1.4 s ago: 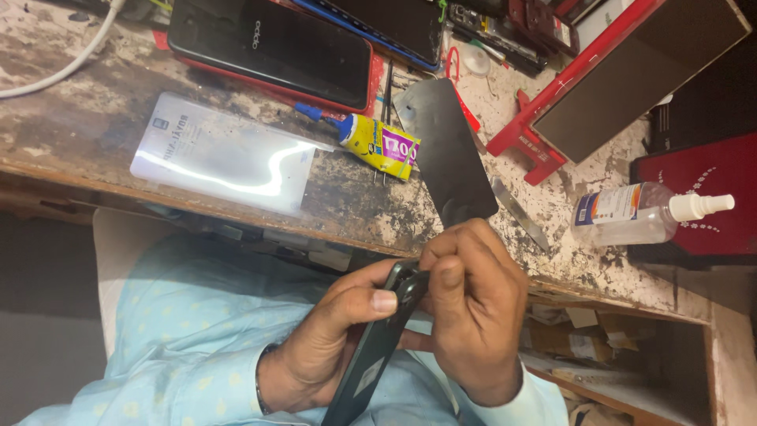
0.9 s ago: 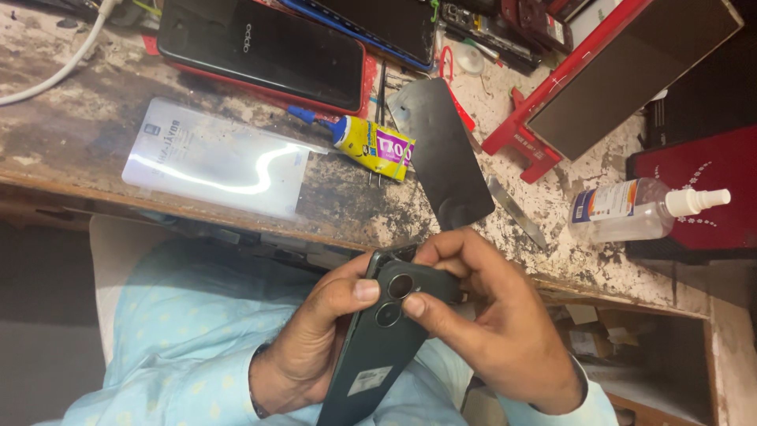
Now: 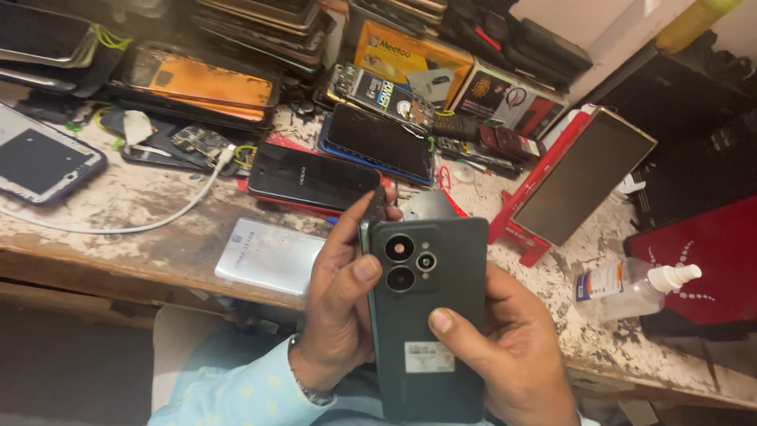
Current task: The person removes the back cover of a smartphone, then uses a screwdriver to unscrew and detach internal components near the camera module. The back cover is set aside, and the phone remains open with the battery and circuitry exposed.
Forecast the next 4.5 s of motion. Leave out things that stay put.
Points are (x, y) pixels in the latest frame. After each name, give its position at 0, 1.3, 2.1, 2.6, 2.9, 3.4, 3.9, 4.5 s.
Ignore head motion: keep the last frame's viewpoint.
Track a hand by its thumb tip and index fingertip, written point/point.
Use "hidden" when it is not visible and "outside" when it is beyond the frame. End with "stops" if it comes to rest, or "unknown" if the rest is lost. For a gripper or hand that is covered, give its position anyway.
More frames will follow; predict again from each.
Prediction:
smartphone body with battery and circuitry: (371, 296) (432, 229) (385, 276) (402, 284) (404, 271) (397, 255) (399, 252) (391, 262)
dark green phone back cover: (428, 322) (627, 368) (463, 293) (479, 301) (479, 301) (482, 295) (470, 295) (450, 288)
left hand: (370, 261)/(388, 196) (476, 286)/(397, 135) (328, 190)/(421, 175) (358, 200)/(441, 185) (364, 224)/(440, 236) (343, 217)/(427, 225) (347, 214)/(428, 219) (342, 232)/(422, 234)
right hand: (441, 319)/(439, 277) (606, 369)/(617, 328) (447, 321)/(462, 292) (434, 370)/(423, 330) (426, 344)/(424, 321) (491, 330)/(501, 316) (467, 331)/(476, 314) (467, 358)/(475, 355)

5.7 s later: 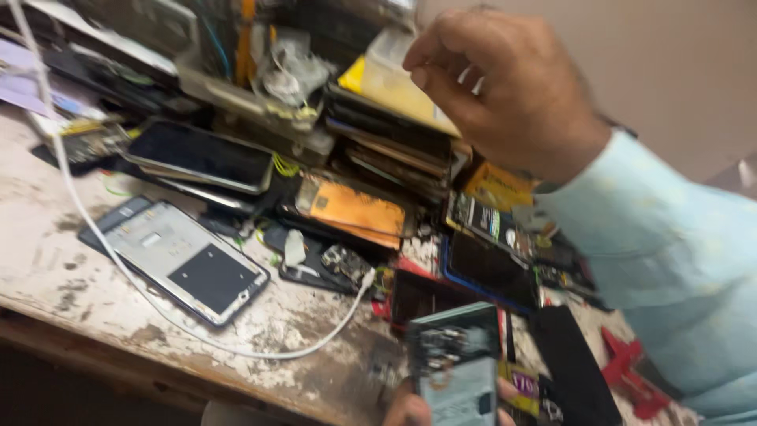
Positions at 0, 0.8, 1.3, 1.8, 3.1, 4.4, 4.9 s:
smartphone body with battery and circuitry: (458, 379) (192, 320) (255, 298) (367, 293) (216, 308) (162, 344) (161, 349)
black ESD screen protector: (574, 364) (574, 364) (574, 364) (574, 364) (550, 177) (493, 173) (493, 173)
black Oppo phone with red edge: (438, 302) (438, 302) (438, 302) (438, 302) (438, 302) (320, 221) (387, 57)
left hand: (407, 328)/(499, 339) (173, 320)/(287, 243) (189, 297)/(264, 195) (290, 255)/(325, 165) (118, 423)/(193, 236) outside/(162, 265) outside/(154, 273)
right hand: (423, 74)/(426, 67) (575, 234)/(572, 213) (600, 275)/(596, 260) (641, 265)/(670, 249) (537, 181)/(546, 149) (326, 267)/(291, 175) (376, 111)/(366, 20)

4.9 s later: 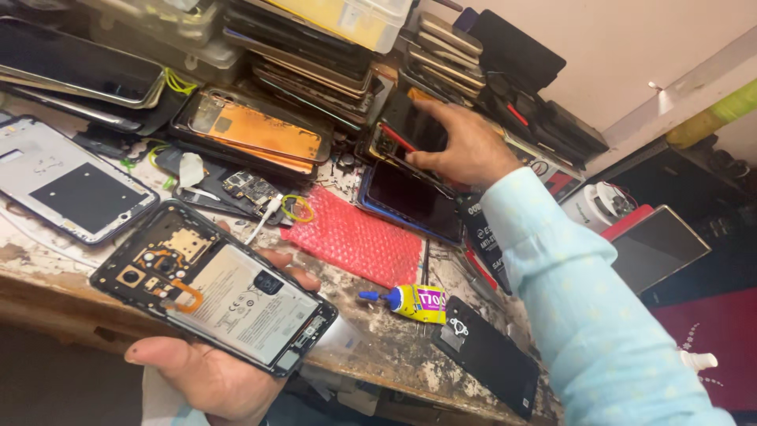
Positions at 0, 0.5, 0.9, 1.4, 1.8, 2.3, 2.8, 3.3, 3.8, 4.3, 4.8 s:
smartphone body with battery and circuitry: (215, 289) (215, 286) (219, 291) (219, 282) (284, 251) (317, 280) (488, 337) (425, 325) (425, 298) (406, 290) (424, 301)
black Oppo phone with red edge: (423, 130) (423, 158) (423, 158) (423, 158) (423, 158) (423, 158) (423, 158) hidden hidden hidden hidden
red bubble wrap pouch: (352, 237) (338, 231) (336, 225) (433, 141) (445, 157) stops
yellow T700 glue tube: (414, 303) (414, 303) (414, 303) (414, 303) (416, 300) (381, 245) stops
silver precision screwdriver: (479, 285) (479, 285) (479, 285) (479, 285) (479, 285) (498, 289) (517, 293) (584, 379) (580, 386) (515, 387) (533, 377)
left hand: (112, 357)/(222, 237) (110, 351)/(219, 232) (131, 354)/(225, 229) (149, 354)/(219, 238) (242, 311)/(277, 223) (276, 286)/(332, 248) (443, 297)/(505, 315) (375, 295)/(456, 297) (374, 268)/(451, 272) (360, 274)/(435, 265) (374, 266)/(450, 272)
right hand: (407, 166)/(414, 102) (359, 250)/(361, 219) (366, 236)/(364, 225) (459, 164)/(461, 146) (437, 345)/(436, 289) (475, 274)/(476, 264) (516, 301)/(524, 290) (593, 390)/(599, 374) (580, 389)/(593, 378) (523, 399)/(537, 384) (541, 391)/(555, 373)

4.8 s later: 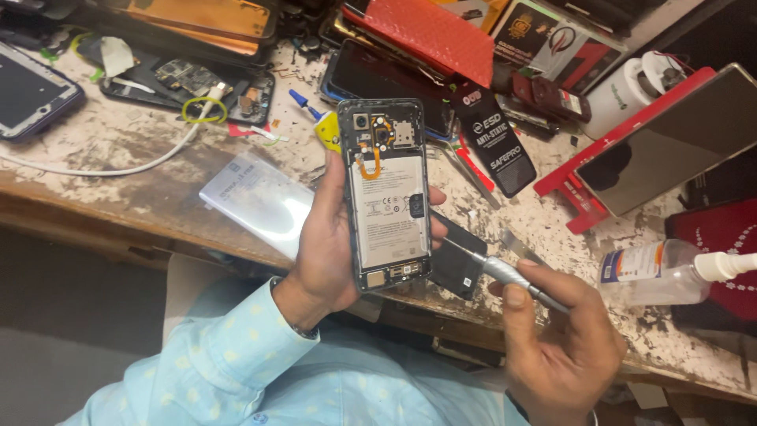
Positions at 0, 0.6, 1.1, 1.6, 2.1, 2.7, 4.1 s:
smartphone body with battery and circuitry: (386, 195) (392, 227) (394, 231) (400, 233) (400, 244) (404, 246) (405, 260)
silver precision screwdriver: (506, 273) (496, 229) (488, 220) (494, 212) (498, 222) (502, 228) (498, 246)
left hand: (325, 156)/(418, 163) (349, 159)/(445, 175) (361, 170)/(441, 189) (371, 169)/(446, 197) (375, 173)/(447, 202) (382, 179)/(450, 212) (384, 191)/(458, 222)
right hand: (512, 287)/(530, 268) (507, 246)/(525, 226) (493, 228)/(511, 212) (502, 219)/(516, 186) (506, 229)/(528, 192) (498, 234)/(514, 218) (502, 257)/(513, 244)

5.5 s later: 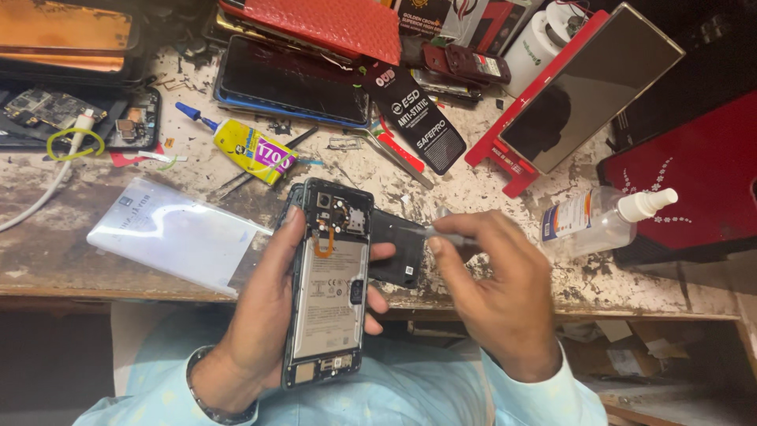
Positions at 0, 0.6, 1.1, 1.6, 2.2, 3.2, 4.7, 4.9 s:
smartphone body with battery and circuitry: (329, 284) (343, 287) (347, 288) (345, 283) (344, 281) (338, 288) (345, 287) (348, 290)
silver precision screwdriver: (445, 235) (421, 252) (417, 250) (417, 239) (419, 240) (416, 250) (387, 245) (396, 254)
left hand: (290, 216)/(372, 234) (312, 215)/(400, 248) (319, 222)/(398, 258) (314, 214)/(398, 251) (314, 213)/(394, 243) (302, 221)/(381, 246) (318, 217)/(389, 250) (320, 221)/(387, 251)
right hand: (436, 243)/(442, 227) (424, 265)/(433, 246) (411, 261)/(419, 240) (411, 264)/(427, 214) (421, 251)/(433, 216) (413, 260)/(424, 239) (389, 256)/(395, 228) (386, 269)/(392, 231)

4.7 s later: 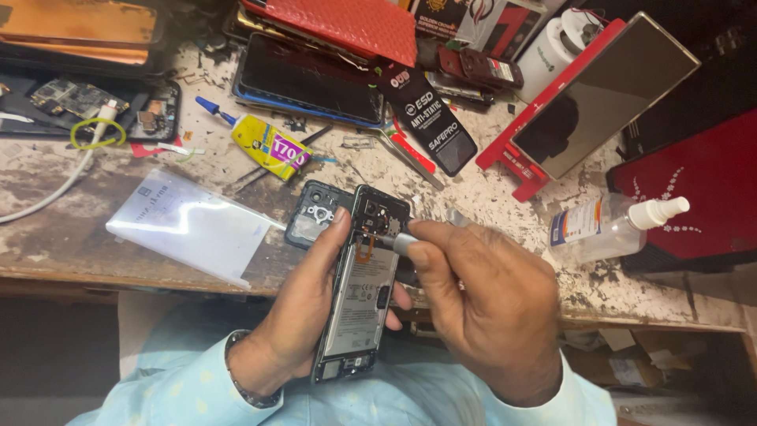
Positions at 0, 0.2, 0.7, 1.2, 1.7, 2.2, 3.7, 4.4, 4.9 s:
silver precision screwdriver: (409, 245) (419, 254) (425, 244) (420, 241) (450, 251) (422, 250) (432, 242) (447, 233) (447, 229)
right hand: (410, 256)/(417, 228) (408, 268)/(418, 231) (419, 256)/(440, 201) (434, 256)/(451, 238) (459, 258)/(470, 241) (430, 260)/(442, 243) (442, 250)/(451, 231) (459, 241)/(466, 203) (450, 240)/(474, 202)

